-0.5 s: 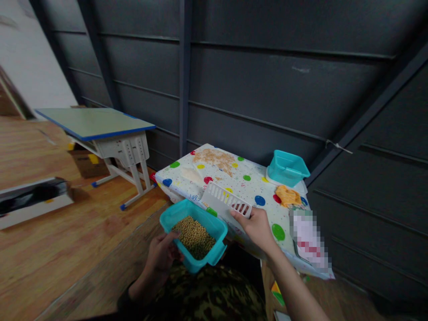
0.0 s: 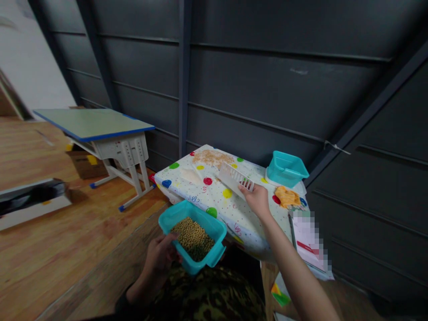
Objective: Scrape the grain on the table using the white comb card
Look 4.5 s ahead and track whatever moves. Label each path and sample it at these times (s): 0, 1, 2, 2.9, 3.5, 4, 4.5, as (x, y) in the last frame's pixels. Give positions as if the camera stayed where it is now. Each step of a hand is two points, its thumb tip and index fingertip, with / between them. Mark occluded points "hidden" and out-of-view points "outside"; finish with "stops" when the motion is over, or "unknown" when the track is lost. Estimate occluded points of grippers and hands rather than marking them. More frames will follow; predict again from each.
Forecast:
white slotted comb card: (234, 181) (233, 183) (230, 182) (227, 180) (227, 198) (235, 193) (246, 182)
right hand: (240, 185)/(243, 192) (240, 186)/(242, 193) (236, 186)/(240, 194) (233, 184)/(235, 179) (234, 201)/(235, 193) (241, 197)/(244, 191) (249, 183)/(254, 180)

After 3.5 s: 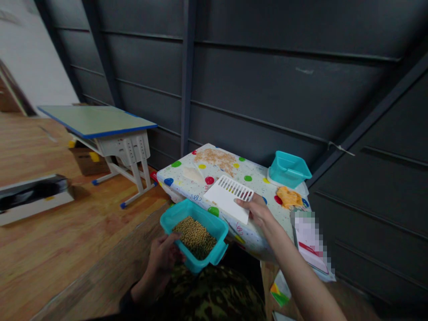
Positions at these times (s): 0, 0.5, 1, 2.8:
white slotted comb card: (229, 197) (237, 193) (248, 181) (231, 191)
right hand: (236, 200)/(237, 193) (243, 197)/(246, 191) (251, 183)/(257, 180) (236, 193)/(240, 187)

